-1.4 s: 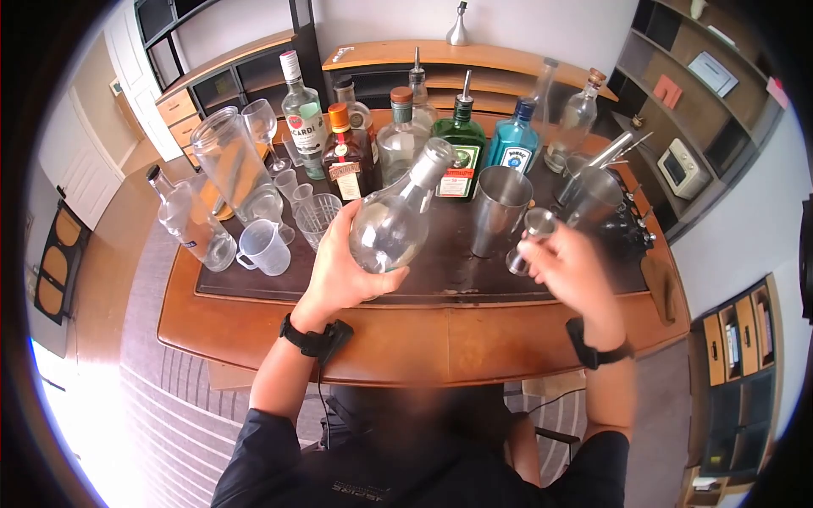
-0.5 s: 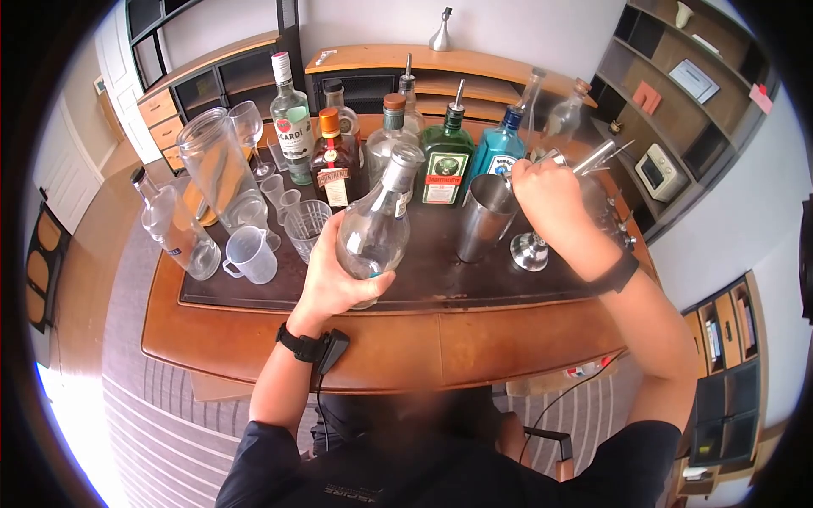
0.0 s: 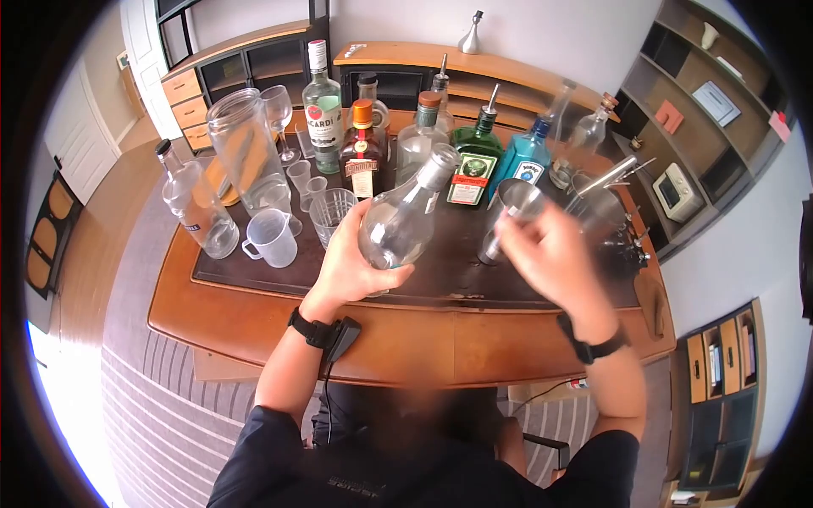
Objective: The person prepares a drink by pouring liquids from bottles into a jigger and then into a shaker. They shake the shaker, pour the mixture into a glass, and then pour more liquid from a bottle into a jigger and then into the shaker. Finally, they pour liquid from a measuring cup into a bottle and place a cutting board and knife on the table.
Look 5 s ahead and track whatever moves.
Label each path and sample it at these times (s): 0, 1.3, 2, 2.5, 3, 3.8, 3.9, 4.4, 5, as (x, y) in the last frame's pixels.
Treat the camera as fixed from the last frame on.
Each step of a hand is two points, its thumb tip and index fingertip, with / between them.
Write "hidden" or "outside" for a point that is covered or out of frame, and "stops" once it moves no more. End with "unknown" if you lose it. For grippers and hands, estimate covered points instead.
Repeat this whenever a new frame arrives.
clear glass bottle with silver neck: (401, 221) (385, 255) (390, 248) (392, 245) (394, 245) (394, 242) (394, 242) (392, 252) (416, 239)
steel jigger: (500, 237) (460, 276) (460, 277) (459, 275) (461, 275) (460, 274) (460, 274) (460, 273) (521, 254)
left hand: (407, 268)/(378, 203) (353, 281)/(380, 223) (351, 266)/(389, 213) (353, 263)/(397, 207) (354, 263)/(399, 205) (354, 260)/(401, 205) (353, 260)/(400, 205) (356, 274)/(385, 217) (412, 288)/(382, 211)
right hand: (502, 226)/(502, 219) (456, 280)/(458, 275) (458, 280)/(462, 276) (456, 277)/(459, 273) (459, 280)/(460, 275) (457, 278)/(461, 274) (457, 277)/(460, 274) (456, 278)/(459, 272) (514, 258)/(515, 255)

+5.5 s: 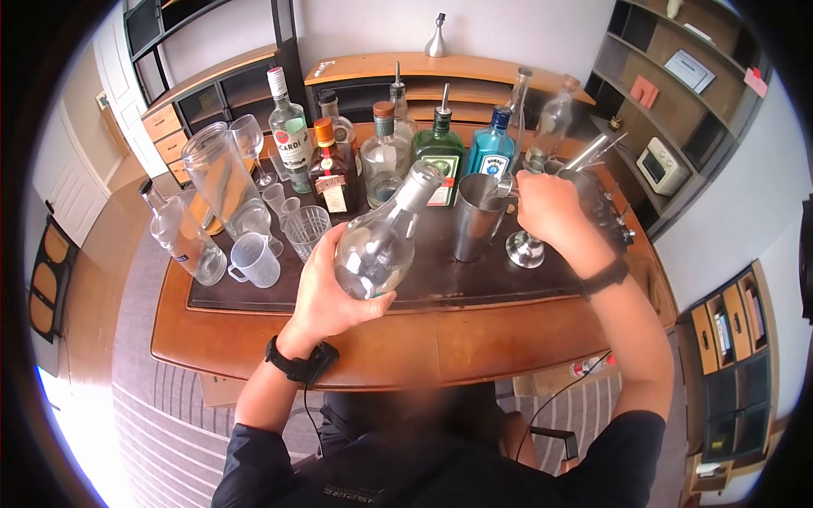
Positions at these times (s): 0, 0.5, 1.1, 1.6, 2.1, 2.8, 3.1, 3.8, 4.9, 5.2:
clear glass bottle with silver neck: (379, 246) (379, 242) (359, 227) (405, 213) (526, 105) (458, 96) (454, 117) (459, 121) stops
steel jigger: (511, 188) (507, 161) (432, 267) stops
clear bottle with red label and pour spout: (400, 122) (400, 122) (400, 122) (400, 122) (400, 122) (400, 122) (400, 122) (400, 122) (396, 122) (392, 101)
left hand: (388, 297)/(347, 227) (391, 291)/(349, 224) (378, 275)/(337, 209) (417, 266)/(380, 188) (417, 261)/(380, 196) (394, 262)/(386, 231) (393, 262)/(386, 234) (395, 264)/(390, 240) stops
right hand: (522, 198)/(526, 193) (506, 181)/(508, 177) (423, 273)/(429, 272) (409, 199)/(425, 179) outside/(562, 31) (450, 60)/(466, 78) (446, 96)/(458, 106) (449, 52)/(462, 63) (389, 96)/(404, 97) (387, 63)/(401, 72)

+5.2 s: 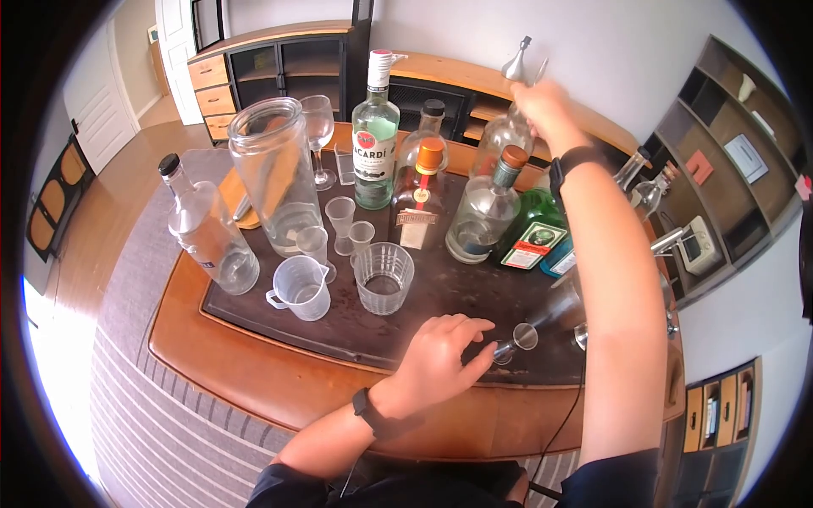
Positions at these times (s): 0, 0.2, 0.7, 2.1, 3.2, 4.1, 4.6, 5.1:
clear bottle with red label and pour spout: (504, 137) (531, 104) (628, 150) (399, 326) (382, 308) (390, 301) (397, 299) (394, 296)
left hand: (490, 348)/(490, 328) (487, 345)/(488, 326) (484, 332)/(466, 282) (419, 366)/(428, 309) (385, 348)/(438, 303) (393, 338)/(459, 297) (399, 335)/(469, 295) (394, 336)/(465, 292)
right hand: (513, 91)/(523, 107) (548, 35)/(561, 55) (695, 22)/(689, 48) (497, 345)/(497, 335) (506, 356)/(507, 358) (505, 355)/(507, 357) stops

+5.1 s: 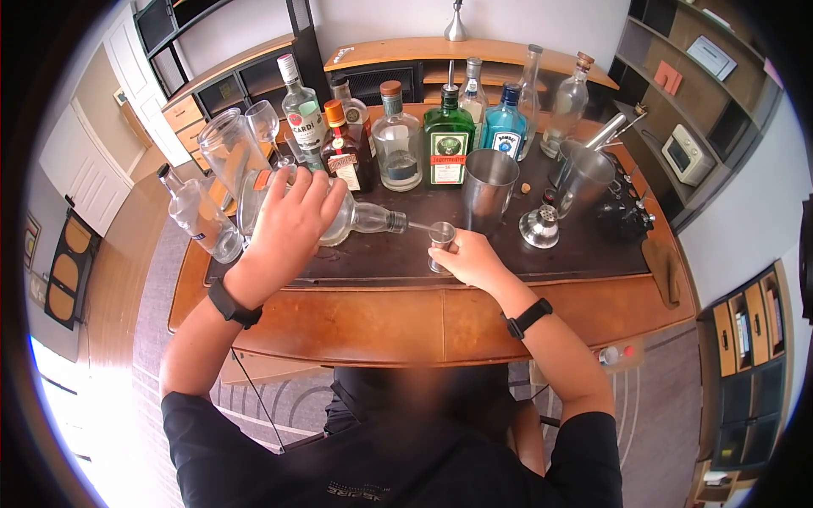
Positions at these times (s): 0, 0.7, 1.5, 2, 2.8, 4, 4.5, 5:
steel jigger: (440, 246) (440, 246) (457, 247) (532, 171) (516, 127) (435, 243) stops
clear bottle with red label and pour spout: (314, 211) (316, 227) (351, 236) (366, 248) (358, 244) (312, 243) (308, 229) (308, 225)
left hand: (307, 232)/(337, 181) (316, 253)/(330, 199) (362, 268)/(330, 206) (381, 283)/(345, 214) (373, 276)/(338, 213) (317, 265)/(323, 215) (305, 252)/(320, 200) (306, 251)/(324, 196)
right hand: (431, 252)/(437, 254) (431, 251)/(439, 253) (447, 251)/(451, 250) (526, 175)/(536, 176) (515, 147)/(516, 135) (426, 249)/(436, 253) stops

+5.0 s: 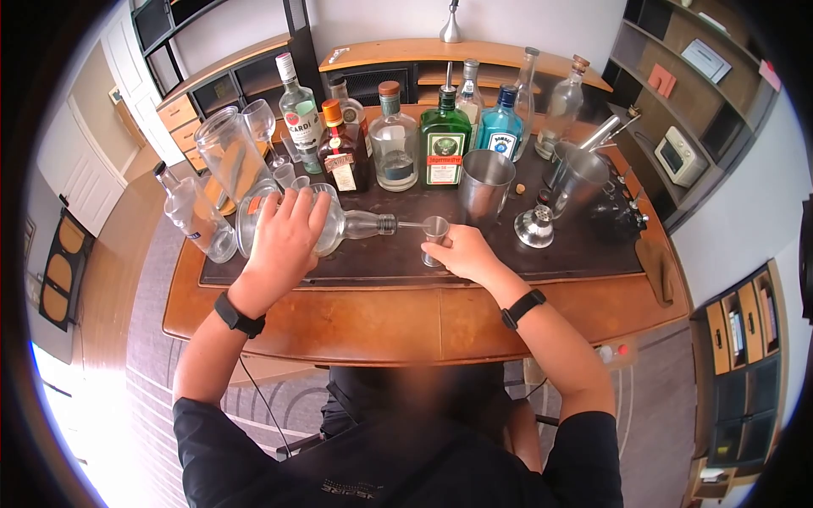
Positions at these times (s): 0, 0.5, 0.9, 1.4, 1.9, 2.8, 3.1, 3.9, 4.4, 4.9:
clear bottle with red label and pour spout: (306, 224) (306, 219) (306, 216) (308, 212) (310, 209) (310, 206) (310, 206) (308, 206) (306, 213) (326, 235)
left hand: (304, 250)/(322, 194) (303, 243)/(326, 191) (301, 237)/(327, 186) (302, 234)/(331, 183) (303, 233)/(334, 178) (300, 226)/(335, 175) (299, 227)/(335, 174) (299, 227)/(334, 174) (300, 238)/(326, 185) (329, 260)/(325, 202)

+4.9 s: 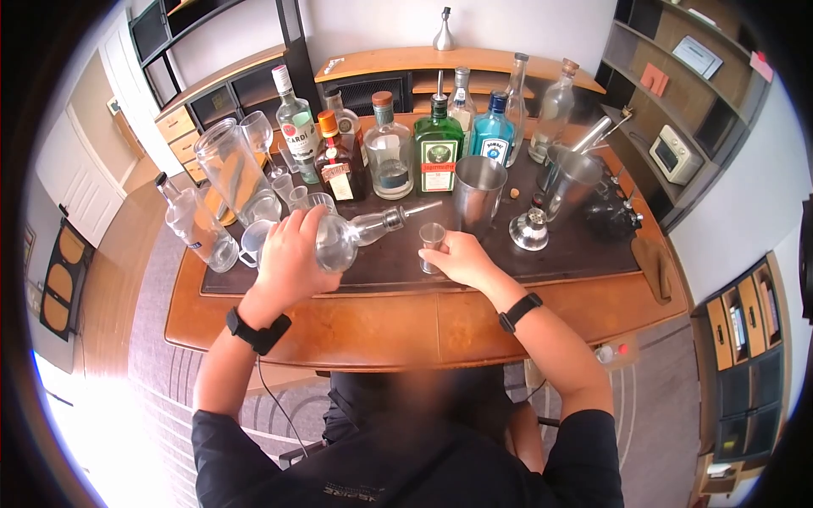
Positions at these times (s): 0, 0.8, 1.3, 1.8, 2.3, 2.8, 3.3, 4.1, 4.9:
steel jigger: (431, 248) (514, 168) (508, 141) (422, 233) (422, 242) stops
clear bottle with red label and pour spout: (324, 243) (357, 255) (349, 251) (332, 241) (349, 239) (354, 232) (373, 214) (393, 60) (394, 111)
left hand: (327, 267)/(323, 210) (373, 292)/(344, 224) (366, 285)/(336, 221) (355, 270)/(317, 208) (369, 263)/(333, 209) (374, 261)/(343, 208) (399, 260)/(366, 183) (370, 241)/(365, 223) (371, 244)/(366, 228)
right hand: (422, 254)/(432, 256) (525, 177)/(527, 175) (508, 155)/(510, 150) (413, 239)/(424, 238) (412, 254)/(424, 251) (431, 224)/(439, 226) (353, 165)/(370, 160) (377, 8)/(403, 13) (389, 85)/(399, 92)

